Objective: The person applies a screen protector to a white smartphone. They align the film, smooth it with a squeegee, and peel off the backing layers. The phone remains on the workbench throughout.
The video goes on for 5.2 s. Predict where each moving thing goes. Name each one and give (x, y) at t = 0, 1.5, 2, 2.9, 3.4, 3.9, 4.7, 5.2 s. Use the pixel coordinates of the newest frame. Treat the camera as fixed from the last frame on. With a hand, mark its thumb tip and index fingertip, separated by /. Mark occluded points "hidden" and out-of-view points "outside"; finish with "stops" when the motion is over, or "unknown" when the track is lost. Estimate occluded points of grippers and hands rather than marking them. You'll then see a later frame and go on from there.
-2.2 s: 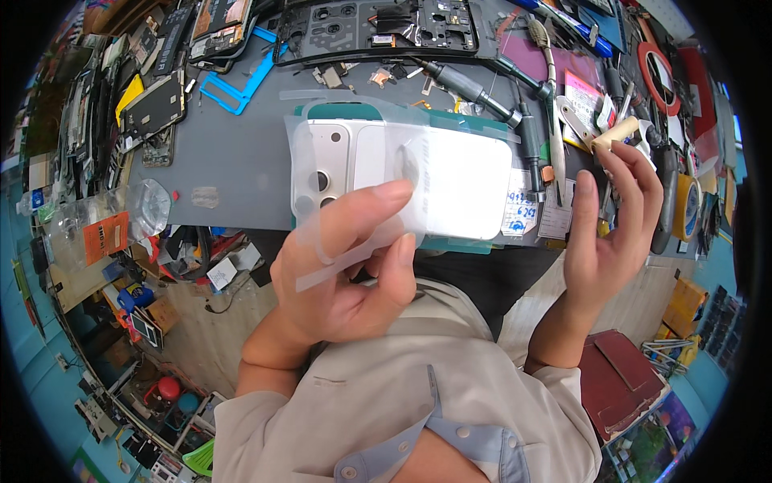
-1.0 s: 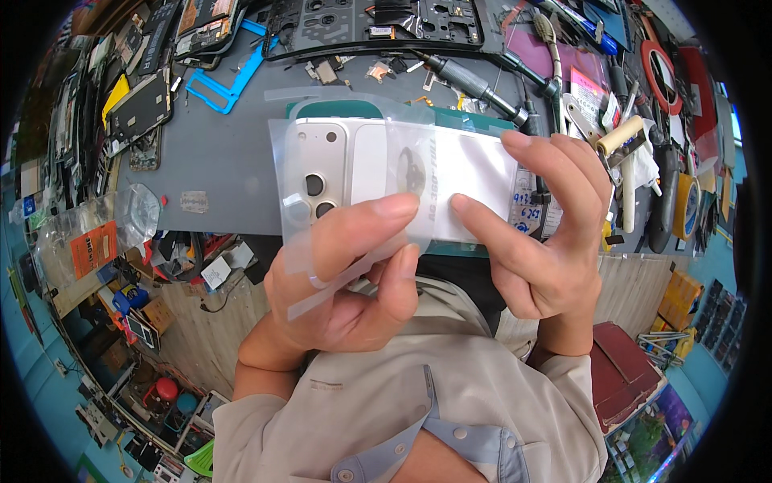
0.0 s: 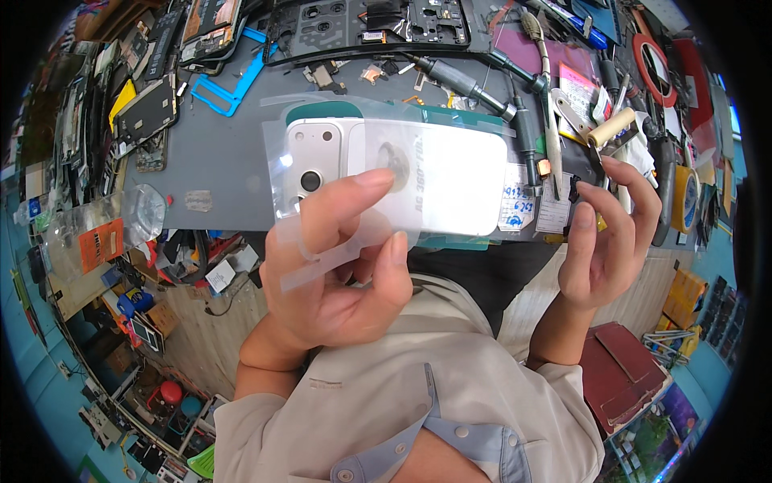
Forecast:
clear protective film: (392, 179) (404, 174) (420, 173) (422, 171) (425, 170) (448, 160) (393, 169) (393, 169)
left hand: (383, 248)/(361, 166) (402, 239)/(370, 155) (406, 244)/(372, 216) (399, 241)/(406, 228) (417, 243)/(414, 231) (437, 221)/(424, 223) (371, 228)/(369, 213) (382, 281)/(376, 273)
right hand: (574, 203)/(583, 183) (392, 127)/(361, 46) (405, 96)/(363, 60) (437, 59)/(395, 46) (447, 47)/(400, 27) (475, 36)/outside (499, 335)/(506, 332) outside

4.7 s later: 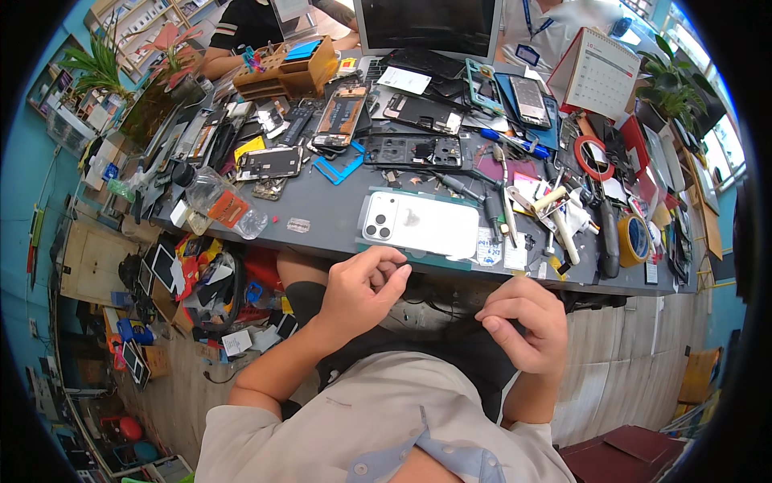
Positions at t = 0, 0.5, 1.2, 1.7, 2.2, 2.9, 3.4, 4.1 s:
white sticker sheet: (404, 81) (404, 81) (395, 59) (416, 313) (412, 314) (415, 335) (414, 325) (394, 327)
left hand: (402, 270)/(402, 261) (396, 349)/(391, 344) (388, 335)/(392, 332) (379, 312)/(383, 323) (402, 328)/(411, 327) (398, 310)/(398, 330) (397, 338)/(402, 339) (395, 336)/(394, 321)
right hand: (483, 320)/(486, 312) (423, 112)/(427, 95) (413, 75)/(411, 66) (428, 336)/(417, 322) (419, 338)/(414, 327) (421, 360)/(413, 342) (423, 344)/(418, 331) (408, 344)/(408, 332)

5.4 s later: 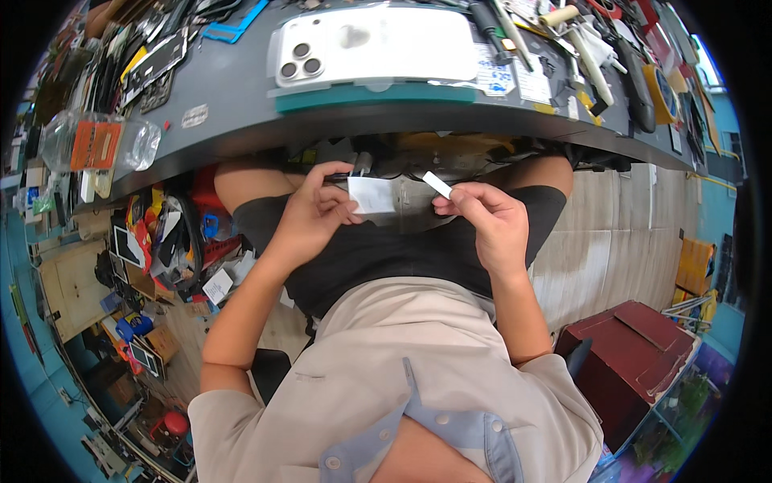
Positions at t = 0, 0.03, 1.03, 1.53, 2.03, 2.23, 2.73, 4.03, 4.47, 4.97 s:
clear protective film: (372, 46) (372, 46) (372, 46) (374, 41) (376, 30) (383, 21) (401, 8) (391, 16) (399, 21) (400, 29)
small white sticker strip: (438, 185) (442, 184) (436, 172) (424, 125) (412, 123) (404, 124) (403, 106) (410, 97) stops
left hand: (353, 203)/(348, 168) (356, 198)/(351, 167) (324, 182)/(321, 157) (297, 119)/(296, 58) (283, 84)/(305, 34) (312, 52)/(328, 14) (336, 26)/outside (269, 82)/(303, 32) (305, 108)/(376, 42) (321, 96)/(406, 52)
right hand: (457, 194)/(446, 191) (461, 195)/(448, 191) (461, 184)/(444, 184) (451, 140)/(430, 141) (439, 139)/(420, 141) (429, 142)/(410, 142) (427, 121)/(403, 133) (427, 106)/(397, 116) stops

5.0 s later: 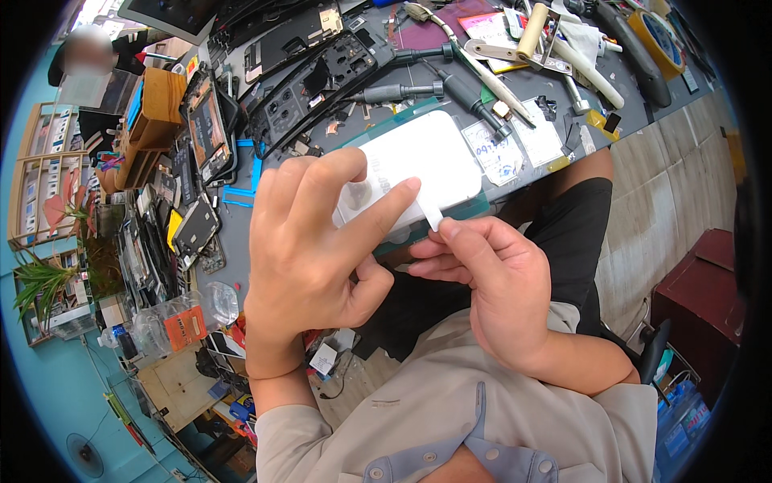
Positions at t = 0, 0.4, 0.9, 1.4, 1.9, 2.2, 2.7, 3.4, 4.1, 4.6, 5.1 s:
small white sticker strip: (431, 211) (430, 211) (432, 211) (434, 212) (432, 209) (431, 208) (430, 211) (428, 210) (427, 210) (427, 210) (455, 289)
left hand: (357, 256)/(409, 185) (357, 251)/(405, 185) (357, 248)/(407, 184) (356, 272)/(333, 197) (333, 249)/(327, 217) (336, 232)/(323, 199) (337, 201)/(326, 181) (335, 179)/(325, 154) (332, 169)/(319, 145) (331, 166)/(318, 141) (328, 219)/(308, 183)
right hand: (451, 226)/(428, 233) (452, 225)/(429, 232) (452, 225)/(429, 232) (453, 224)/(430, 231) (452, 222)/(430, 228) (449, 221)/(430, 226) (447, 222)/(428, 226) (446, 224)/(429, 229) (444, 225)/(429, 231) (445, 224)/(429, 233) (479, 300)/(470, 301)

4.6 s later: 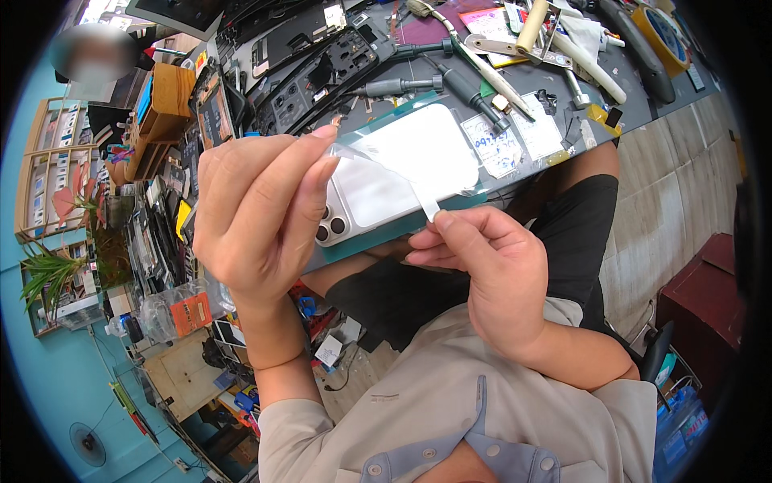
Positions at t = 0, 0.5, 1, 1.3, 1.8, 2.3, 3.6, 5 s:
clear protective film: (392, 161) (380, 169) (375, 174) (374, 176) (374, 176) (372, 169) (363, 169) (352, 174)
cream hand roller: (544, 29) (544, 29) (544, 29) (544, 29) (544, 29) (544, 29) (544, 34) (471, 126)
small white sticker strip: (427, 202) (453, 280) hidden hidden hidden hidden hidden hidden
left hand: (332, 157)/(319, 133) (329, 208)/(310, 173) (332, 225)/(306, 186) (331, 224)/(303, 182) (306, 208)/(289, 186) (293, 198)/(271, 163) (300, 201)/(278, 161) (315, 222)/(290, 177)
right hand: (445, 216)/(429, 224) (477, 292)/(469, 292) (607, 112)/(605, 89) (581, 128)/(569, 110) (572, 150)/(567, 123) (546, 187)/(519, 151) (573, 73)/(579, 44) (520, 119)/(502, 99)

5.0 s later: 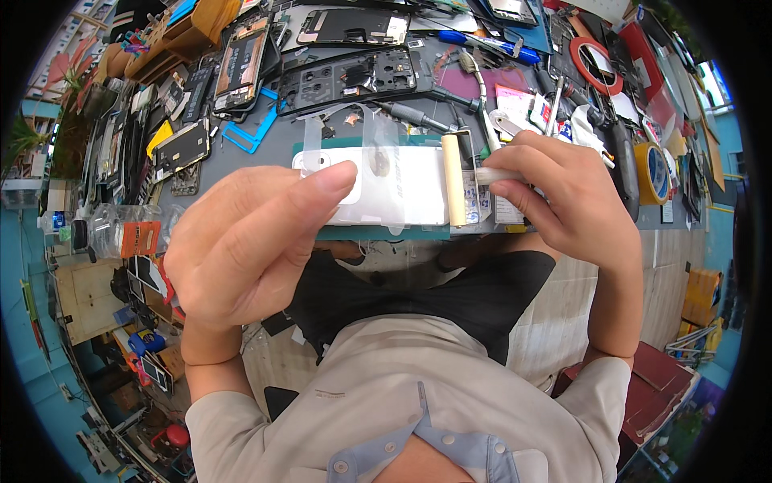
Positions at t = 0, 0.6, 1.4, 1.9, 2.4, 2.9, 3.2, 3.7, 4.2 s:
clear protective film: (376, 179) (368, 178) (362, 183) (372, 185) (383, 185) (397, 186) (406, 186) (411, 198) (421, 166)
left hand: (323, 202)/(330, 157) (307, 195)/(286, 120) (328, 134)/(293, 123) (343, 128)/(337, 145) (366, 113)/(353, 137) (392, 99)/(371, 138) (412, 83)/(384, 133) (447, 70)/(359, 136) (462, 54)/(377, 111)
right hand: (504, 188)/(498, 168) (496, 194)/(492, 178) (490, 189)/(495, 179) stops

